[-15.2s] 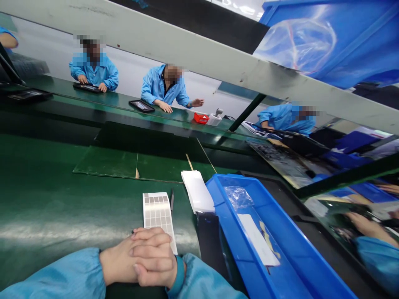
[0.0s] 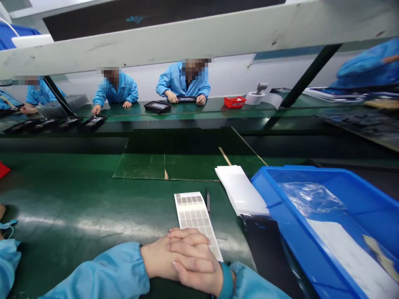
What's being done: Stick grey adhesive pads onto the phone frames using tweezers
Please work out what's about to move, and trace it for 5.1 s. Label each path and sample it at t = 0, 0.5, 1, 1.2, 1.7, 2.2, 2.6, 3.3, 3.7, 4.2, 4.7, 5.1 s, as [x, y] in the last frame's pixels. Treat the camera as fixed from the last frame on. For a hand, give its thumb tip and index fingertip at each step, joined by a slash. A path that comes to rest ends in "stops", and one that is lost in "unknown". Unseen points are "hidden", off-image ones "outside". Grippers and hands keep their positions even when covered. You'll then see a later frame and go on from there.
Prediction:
black tray with phone frame: [186, 100] [186, 100] [186, 100] [186, 100] [189, 146] [176, 150] [148, 164] [137, 252] [150, 256] [150, 269] [150, 266] [150, 259]
black tweezers: [208, 200] [208, 200] [208, 200] [208, 200] [210, 198] [209, 197] [210, 201] [222, 199] [231, 206] [229, 211] [206, 198] [200, 201]

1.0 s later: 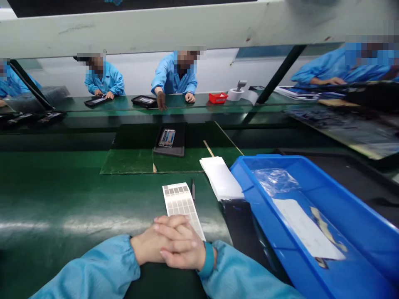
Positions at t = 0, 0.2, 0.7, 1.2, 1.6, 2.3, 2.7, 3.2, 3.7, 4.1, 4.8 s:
black tray with phone frame: [170, 139] [170, 139] [171, 139] [157, 142] [135, 157] [133, 227] [144, 229] [142, 241] [146, 243] stops
black tweezers: [193, 189] [193, 189] [195, 187] [195, 185] [195, 190] [206, 186] [213, 192] [211, 196] [191, 186] [186, 190] [187, 191]

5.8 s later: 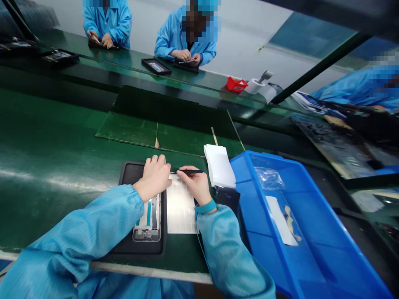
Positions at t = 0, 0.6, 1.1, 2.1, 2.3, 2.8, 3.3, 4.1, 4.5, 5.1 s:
left hand: [168, 179]/[166, 173] [168, 179]/[166, 173] [168, 179]/[166, 173] [168, 179]/[166, 173] [168, 179]/[166, 173] [168, 179]/[166, 173] [168, 179]/[166, 173] [174, 174]/[173, 174] [171, 168]/[172, 171] [174, 167]/[174, 169]
right hand: [178, 172]/[180, 170] [178, 171]/[180, 170] [178, 171]/[180, 170] [178, 171]/[179, 170] [178, 171]/[179, 170] [178, 171]/[180, 170] [178, 171]/[180, 170] [186, 169]/[187, 169] stops

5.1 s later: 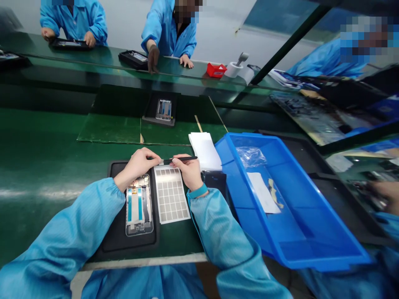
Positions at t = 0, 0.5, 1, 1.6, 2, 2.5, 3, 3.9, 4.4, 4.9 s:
black tray with phone frame: [132, 207] [132, 207] [131, 203] [140, 212] stops
black tweezers: [181, 159] [183, 159] [187, 159] [162, 193] stops
grey adhesive pad: [161, 162] [163, 160] [164, 161] [140, 195] stops
left hand: [160, 160]/[161, 162] [160, 158]/[161, 160] [121, 162]/[120, 160] [126, 186]/[128, 186] [129, 190]/[128, 193] [129, 190]/[127, 194] [129, 190]/[128, 193] [129, 190]/[128, 192] [129, 189]/[128, 192] [133, 202]/[133, 199]
right hand: [172, 159]/[174, 158] [174, 157]/[176, 157] [176, 156]/[177, 158] [148, 192]/[152, 193] [147, 193]/[151, 194] stops

